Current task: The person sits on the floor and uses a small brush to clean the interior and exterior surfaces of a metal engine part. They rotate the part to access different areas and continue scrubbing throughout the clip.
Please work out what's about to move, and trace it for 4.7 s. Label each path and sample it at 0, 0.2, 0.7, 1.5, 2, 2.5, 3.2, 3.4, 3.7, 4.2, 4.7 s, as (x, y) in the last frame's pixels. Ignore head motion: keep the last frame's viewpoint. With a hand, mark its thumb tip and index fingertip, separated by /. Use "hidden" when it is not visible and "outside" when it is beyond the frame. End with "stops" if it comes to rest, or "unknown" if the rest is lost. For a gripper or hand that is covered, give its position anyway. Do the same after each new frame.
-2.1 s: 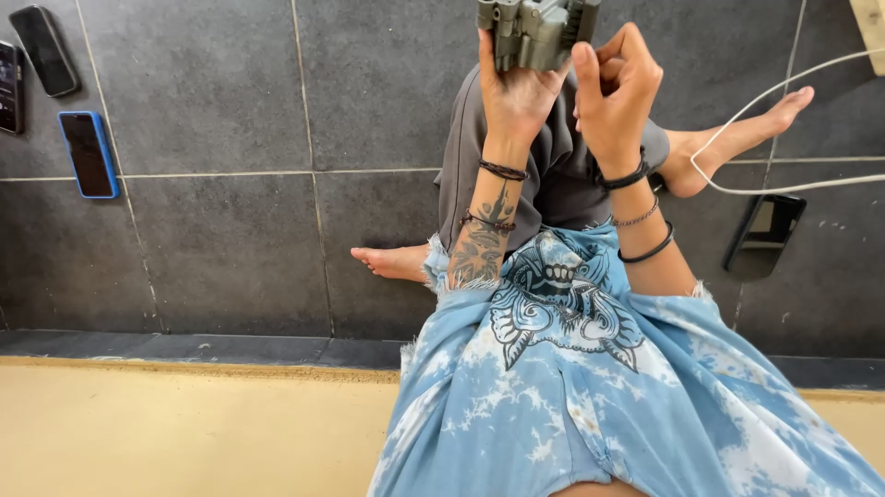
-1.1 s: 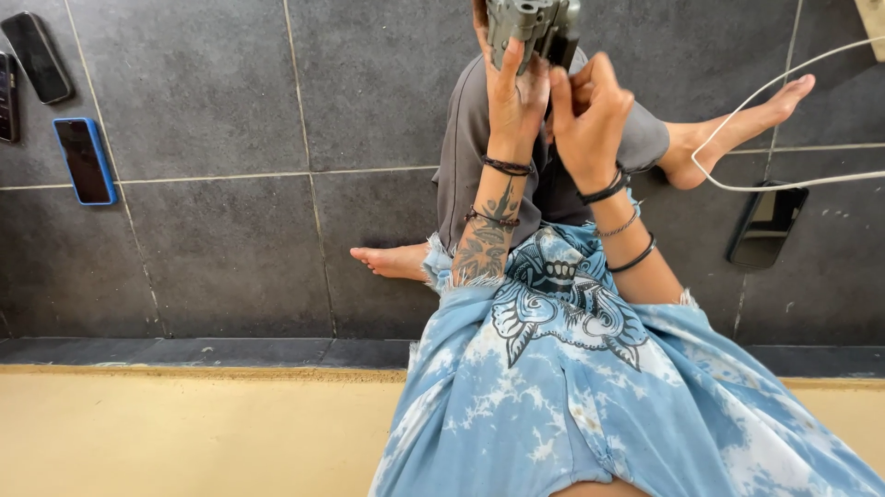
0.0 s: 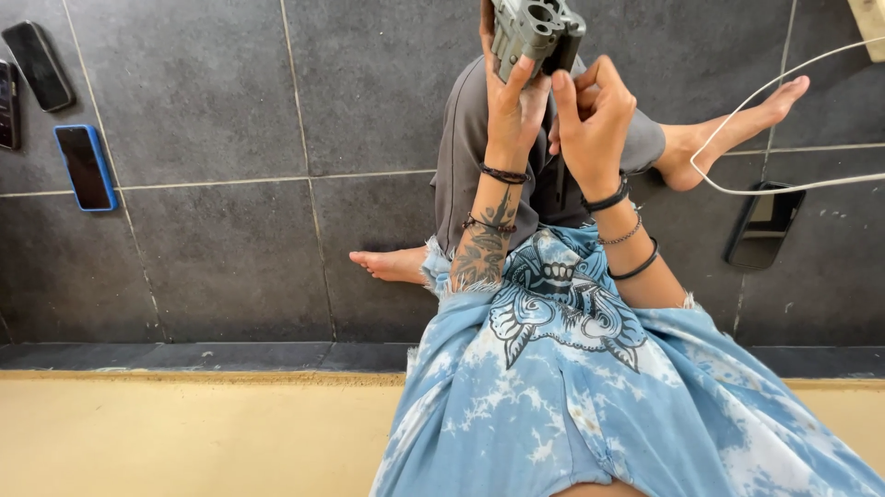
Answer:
grey metal engine part: (532, 33) (538, 44) (524, 70) (525, 84) (539, 85) (537, 83) (536, 87) (537, 89) (528, 87) (537, 202) (559, 229)
small black brush: (563, 58) (578, 85) (586, 65) (574, 74) (584, 98) (581, 103) (578, 58) (580, 90) (564, 153) (632, 160) (601, 239)
left hand: (528, 62)/outside (496, 71)/(504, 19) (492, 77)/(489, 23) (496, 92)/(502, 32) (515, 98)/(515, 39) (511, 87)/(511, 42) (501, 77)/(510, 48) (502, 80)/(513, 57) (488, 73)/(518, 59) (510, 183)/(547, 161) (559, 212)/(583, 188)
right hand: (558, 74)/(578, 106) (583, 90)/(593, 104) (603, 78)/(608, 46) (583, 90)/(584, 58) (591, 119)/(594, 86) (589, 121)/(591, 91) (585, 78)/(585, 43) (584, 111)/(590, 77) (577, 176)/(576, 145) (612, 197)/(630, 158) (572, 282)/(606, 224)

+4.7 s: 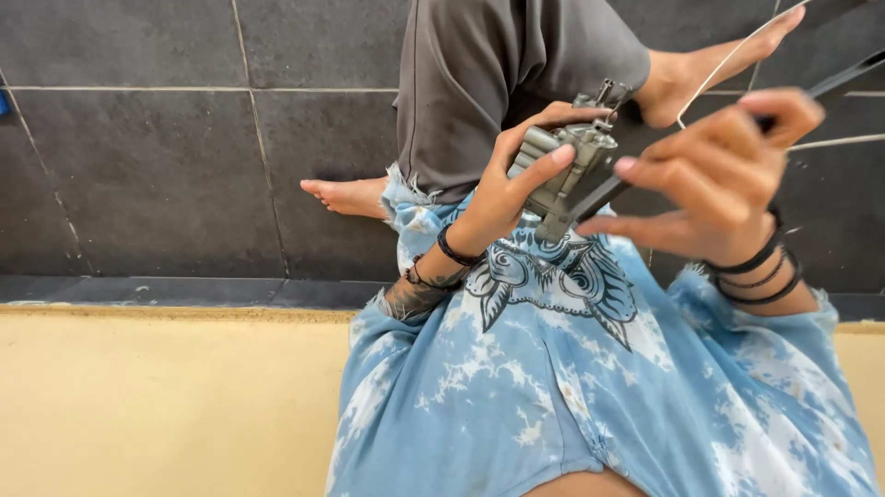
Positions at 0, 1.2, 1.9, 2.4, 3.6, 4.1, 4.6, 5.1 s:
grey metal engine part: (567, 170) (646, 222) (653, 192) (631, 205) (622, 194) (622, 218) (611, 213) (588, 179)
small black brush: (615, 186) (716, 202) (691, 226) (754, 159) (741, 147) (782, 160) (754, 184) (794, 147)
left hand: (572, 147)/(605, 117) (649, 182)/(700, 157) (654, 147)/(709, 126) (633, 181)/(676, 141) (596, 163)/(667, 89) (618, 214)/(684, 118) (607, 207)/(624, 122) (558, 163)/(588, 77)
right hand: (571, 238)/(624, 167) (656, 276)/(735, 180) (650, 285)/(707, 186) (709, 215)/(806, 133) (691, 220)/(771, 113) (721, 196)/(775, 139) (686, 194)/(741, 174) (778, 163)/(803, 133)

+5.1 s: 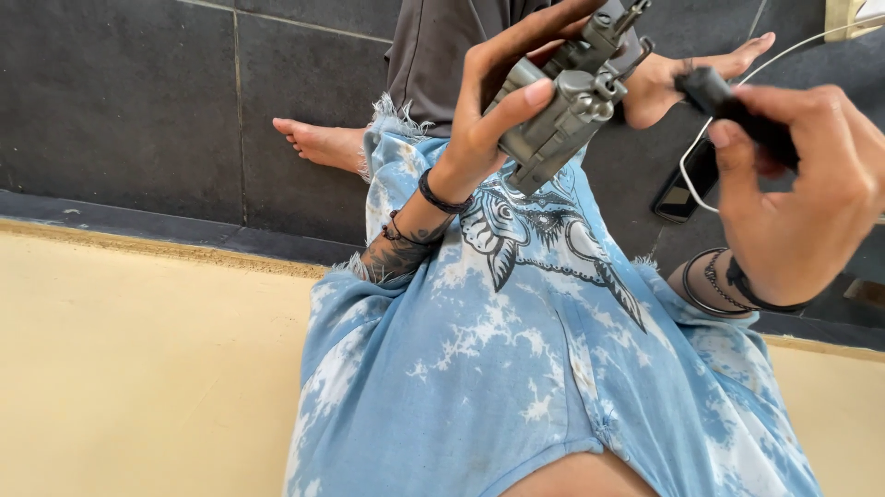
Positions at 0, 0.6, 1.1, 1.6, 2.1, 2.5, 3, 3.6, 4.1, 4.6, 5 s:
grey metal engine part: (567, 108) (580, 120) (563, 116) (561, 117) (554, 141) (592, 199) (590, 196) (622, 131) (606, 68) (577, 50) (601, 60)
small black brush: (733, 108) (683, 141) (660, 147) (658, 153) (655, 180) (671, 216) (725, 170) (732, 112) (752, 37) (709, 79) (670, 82)
left hand: (543, 88)/(578, 8) (569, 130)/(598, 20) (541, 133)/(575, 11) (529, 119)/outside (507, 159)/(579, 47) (567, 231)/(637, 144) (593, 231)/(656, 186) (643, 258)/(695, 113) (541, 16)/(576, 59) (531, 13)/outside (554, 31)/(594, 74)
right hand: (721, 115)/(740, 102) (672, 143)/(679, 133) (650, 152)/(655, 141) (663, 162)/(667, 147) (650, 187)/(655, 169) (657, 184)/(660, 197) (706, 205)/(713, 155) (678, 164)/(682, 78) (686, 100)/(679, 48) (722, 95)/(763, 50) (654, 129)/(691, 94)

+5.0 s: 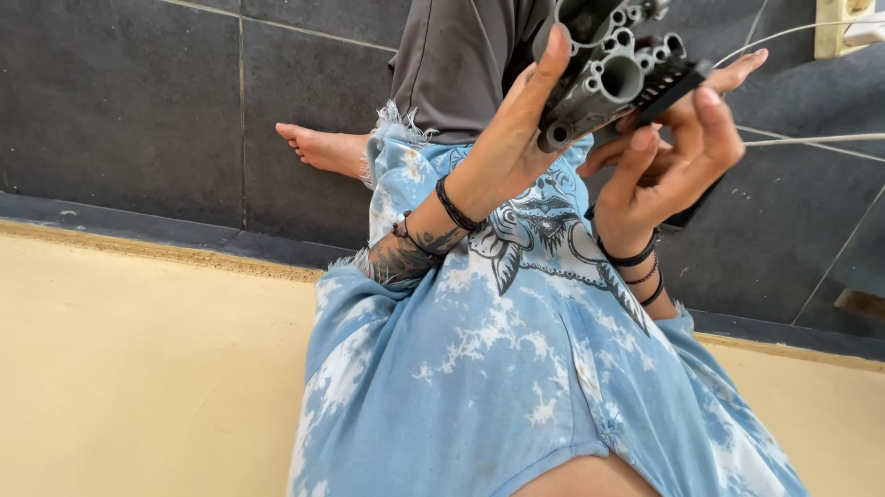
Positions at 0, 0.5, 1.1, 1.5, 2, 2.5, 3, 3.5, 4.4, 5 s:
grey metal engine part: (602, 72) (592, 78) (576, 77) (578, 78) (586, 79) (576, 85) (575, 86) (574, 91) (579, 91) (586, 98)
small black brush: (669, 94) (676, 74) (629, 113) (641, 105) (708, 41) (666, 100) (650, 117) (649, 120) (659, 118) (664, 120)
left hand: (556, 44)/(594, 85) (563, 66)/(577, 44) (551, 71)/(566, 45) (554, 78)/(567, 52) (562, 81)/(576, 66) (554, 82)/(565, 44) (557, 88)/(562, 48) (557, 88)/(566, 54) (562, 90)/(567, 54) (571, 97)/(573, 50)
right hand: (654, 140)/(690, 105) (657, 121)/(711, 80) (616, 147)/(646, 116) (629, 135)/(660, 106) (694, 90)/(755, 43) (666, 112)/(700, 86) (654, 135)/(677, 99) (652, 132)/(671, 103) (663, 137)/(698, 107) (667, 131)/(696, 109)

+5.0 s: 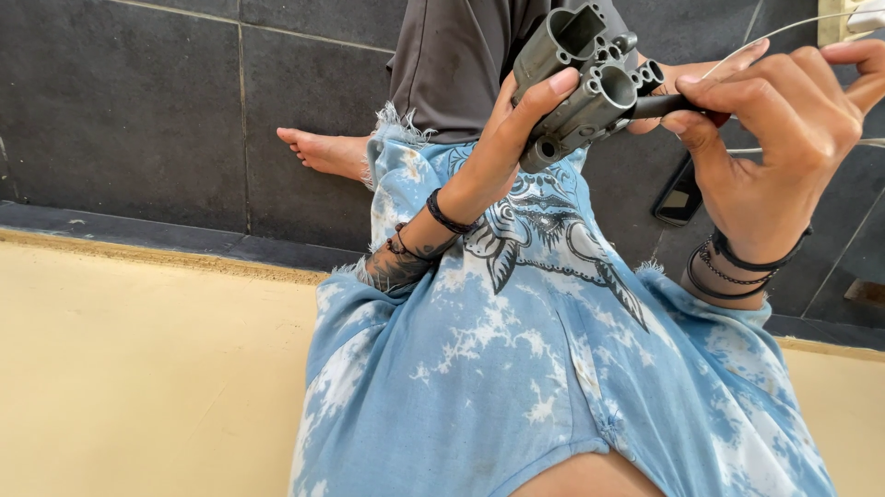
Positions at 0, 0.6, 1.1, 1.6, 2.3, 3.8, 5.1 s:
grey metal engine part: (584, 86) (575, 78) (574, 76) (580, 82) (572, 102) (580, 107) (568, 60)
small black brush: (664, 105) (660, 109) (668, 101) (664, 113) (665, 116) (633, 143) (605, 120)
left hand: (567, 85)/(569, 37) (554, 75)/(564, 38) (551, 74)/(562, 39) (560, 80)/(570, 39) (554, 96)/(568, 57) (560, 78)/(612, 103) (527, 52)/(576, 50)
right hand: (666, 117)/(696, 93) (662, 116)/(700, 92) (671, 109)/(709, 84) (667, 124)/(701, 90) (676, 131)/(705, 91) (656, 156)/(647, 117) (612, 138)/(632, 99)

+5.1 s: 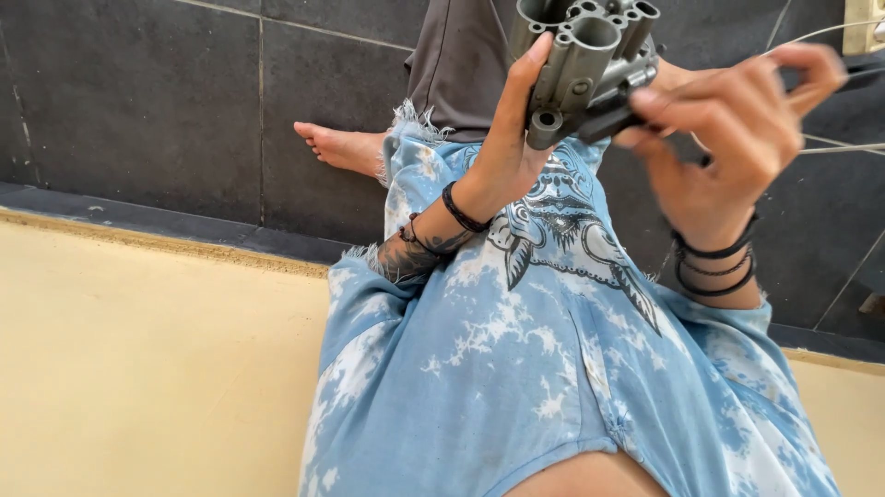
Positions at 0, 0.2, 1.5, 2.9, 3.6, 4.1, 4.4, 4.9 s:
grey metal engine part: (581, 58) (581, 63) (596, 58) (599, 56) (594, 60) (603, 64) (609, 66) (596, 57)
small black brush: (615, 119) (618, 131) (637, 114) (623, 125) (636, 108) (683, 103) (659, 116) (681, 86)
left hand: (540, 49)/(589, 48) (552, 63)/(581, 63) (580, 47)/(593, 26) (579, 81)/(578, 19) (576, 48)/(572, 1) (576, 54)/(574, 9) (581, 55)/(572, 5) (576, 51)/outside
right hand: (622, 136)/(644, 98) (629, 155)/(641, 118) (631, 139)/(652, 129) (609, 148)/(633, 155) (628, 136)/(649, 142) (710, 124)/(716, 71) (684, 107)/(692, 80) (700, 78)/(718, 63)

